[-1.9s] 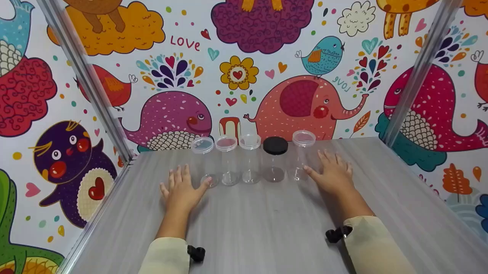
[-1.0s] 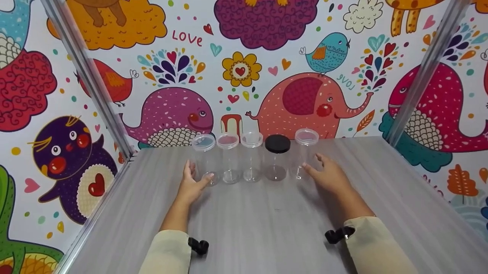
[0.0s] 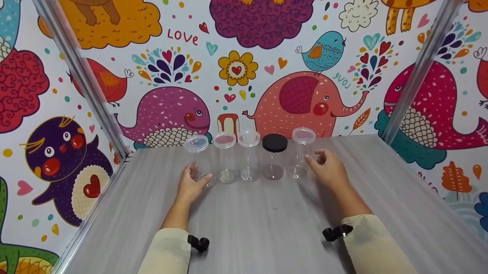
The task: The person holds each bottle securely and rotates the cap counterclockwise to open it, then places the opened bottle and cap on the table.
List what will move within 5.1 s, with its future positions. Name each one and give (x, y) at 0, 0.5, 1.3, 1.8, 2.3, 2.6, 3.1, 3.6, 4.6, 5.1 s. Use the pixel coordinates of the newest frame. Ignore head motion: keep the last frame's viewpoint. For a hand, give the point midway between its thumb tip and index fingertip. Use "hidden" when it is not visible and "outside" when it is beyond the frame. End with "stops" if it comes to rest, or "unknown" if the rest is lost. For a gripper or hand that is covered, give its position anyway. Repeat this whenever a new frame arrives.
clear plastic jar: (201, 163) (201, 162) (234, 164) (247, 164) (252, 166) stops
clear screw lid: (196, 143) (199, 143) (248, 148) (264, 149) (271, 151) stops
left hand: (202, 173) (203, 174) (228, 174) (241, 174) (246, 175) (246, 175) stops
right hand: (310, 159) (307, 155) (289, 152) (278, 151) (270, 153) stops

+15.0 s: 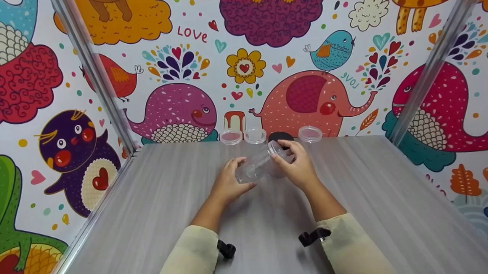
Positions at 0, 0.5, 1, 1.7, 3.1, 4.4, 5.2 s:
clear plastic jar: (256, 164) (255, 164) (253, 161) (241, 155) (166, 159) (158, 155) (159, 154)
clear screw lid: (276, 150) (276, 150) (280, 145) (281, 147) (272, 154) (302, 141) (336, 136)
left hand: (250, 174) (250, 174) (247, 172) (235, 166) (169, 170) (157, 171) (158, 171)
right hand: (274, 153) (274, 154) (279, 148) (278, 149) (275, 156) (305, 143) (339, 136)

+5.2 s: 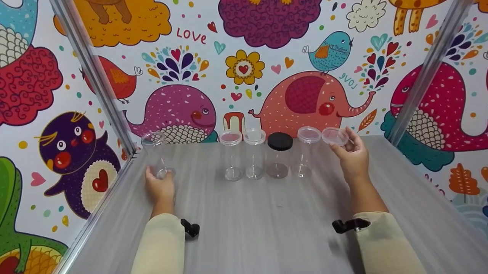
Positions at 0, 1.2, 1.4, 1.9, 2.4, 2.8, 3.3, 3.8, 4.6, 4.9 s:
clear screw lid: (335, 136) (323, 165) stops
clear plastic jar with clear lid: (232, 156) (232, 156) (232, 156) (232, 156) (232, 156) (232, 156) (232, 156) (232, 155) (229, 148) (229, 143)
left hand: (158, 172) (158, 172) (158, 172) (157, 172) (161, 168) (190, 161) (219, 163) (229, 163) (227, 159) (227, 156)
right hand: (338, 136) (326, 167) (324, 168) (325, 166) (330, 154) (338, 140) (336, 131) (329, 130) (325, 132) (324, 132)

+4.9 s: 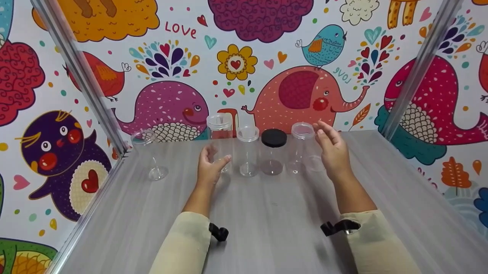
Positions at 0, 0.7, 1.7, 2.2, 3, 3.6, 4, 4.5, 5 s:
clear plastic jar with clear lid: (220, 142) (241, 141) (260, 150) (265, 156) stops
left hand: (221, 153) (238, 152) (252, 162) (259, 168) stops
right hand: (318, 128) (313, 130) (289, 143) (284, 149) (286, 152) (285, 149) stops

